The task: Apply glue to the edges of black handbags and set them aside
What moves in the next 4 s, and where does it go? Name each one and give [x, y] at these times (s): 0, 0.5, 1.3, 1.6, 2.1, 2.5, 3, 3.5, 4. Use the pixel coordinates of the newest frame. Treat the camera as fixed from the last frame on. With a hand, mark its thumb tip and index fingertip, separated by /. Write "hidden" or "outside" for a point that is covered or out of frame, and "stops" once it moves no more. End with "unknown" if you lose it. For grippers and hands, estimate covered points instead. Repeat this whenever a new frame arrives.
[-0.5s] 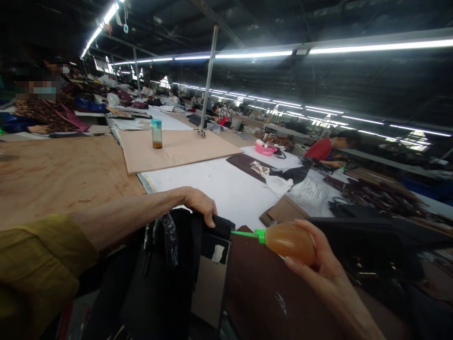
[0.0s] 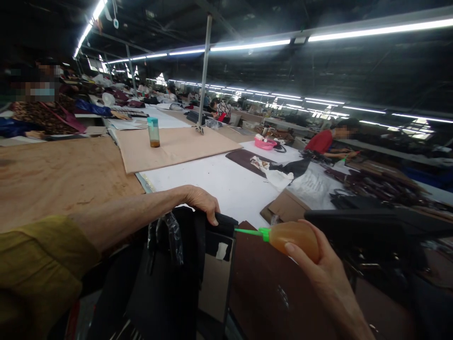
black handbag: [185, 272] [185, 272] [186, 273] [184, 273] [184, 272] [196, 248] [208, 224] stops
glue squeeze bottle with green nozzle: [292, 240] [294, 240] [294, 235] [292, 242] [292, 244] [299, 231] [295, 220] stops
right hand: [288, 239]/[299, 222] [296, 236]/[304, 220] [294, 232]/[304, 216] [289, 244]/[303, 223] [288, 245]/[303, 224] [301, 229]/[311, 215] [297, 217]/[306, 208] [294, 217]/[303, 206] [295, 216]/[302, 206]

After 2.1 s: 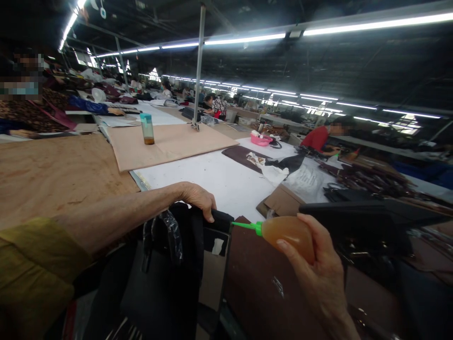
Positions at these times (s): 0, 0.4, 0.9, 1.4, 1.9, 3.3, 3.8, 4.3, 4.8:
black handbag: [180, 268] [193, 244] [204, 220] [205, 221] [205, 222] [204, 225] [197, 237] [188, 260] [175, 280]
glue squeeze bottle with green nozzle: [287, 236] [294, 224] [290, 214] [286, 214] [288, 213] [265, 245] [261, 256] [259, 263] [255, 274]
right hand: [283, 238]/[298, 217] [296, 222]/[306, 208] [292, 210]/[300, 201] [289, 210]/[298, 200] [290, 210]/[297, 200] [263, 244]/[269, 229] [261, 253]/[265, 238] [260, 258]/[263, 245] [257, 266]/[258, 254]

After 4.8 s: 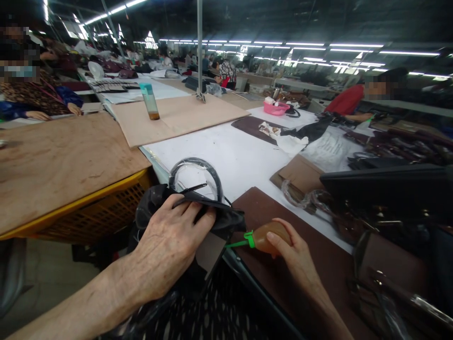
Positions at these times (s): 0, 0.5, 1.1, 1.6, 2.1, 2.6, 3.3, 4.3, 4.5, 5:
black handbag: [190, 241] [184, 250] [183, 255] [182, 253] [183, 253] [184, 256] [185, 254] [196, 226] stops
glue squeeze bottle with green nozzle: [270, 238] [265, 248] [271, 246] [260, 270] [259, 283] [265, 279] [265, 287] [277, 255] [301, 264] [272, 265]
left hand: [197, 225]/[215, 216] [189, 232]/[210, 221] [189, 233]/[207, 221] [191, 232]/[207, 218] [194, 228]/[208, 216] [194, 228]/[208, 215] [195, 226]/[210, 212] [209, 200]/[215, 199] [211, 198]/[218, 198] [211, 197]/[217, 196]
right hand: [272, 231]/[272, 221] [268, 241]/[269, 229] [271, 242]/[277, 229] [262, 265]/[265, 247] [261, 277]/[264, 255] [266, 271]/[268, 255] [264, 288]/[272, 261] [271, 258]/[288, 239] [292, 264]/[315, 244] [279, 257]/[278, 245]

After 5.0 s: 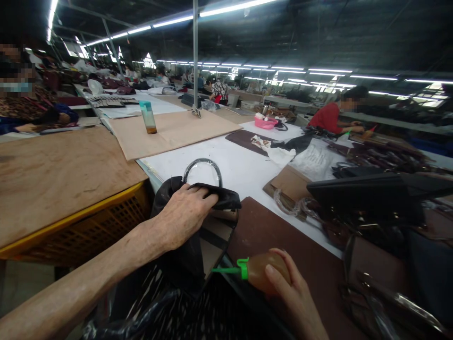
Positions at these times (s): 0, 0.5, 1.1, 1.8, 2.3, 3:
black handbag: [195, 234] [195, 234] [196, 216] [196, 225] [191, 203] [178, 195]
glue squeeze bottle with green nozzle: [267, 271] [270, 242] [272, 239] [427, 197] [436, 256] [271, 197]
left hand: [209, 207]/[214, 206] [209, 204]/[213, 204] [211, 188]/[212, 188] [206, 202]/[212, 194] [205, 178]/[208, 178] [189, 172]/[195, 170]
right hand: [272, 261]/[272, 252] [270, 242]/[284, 228] [269, 239]/[282, 224] [434, 204]/[388, 187] outside/[397, 232] [277, 192]/[268, 194]

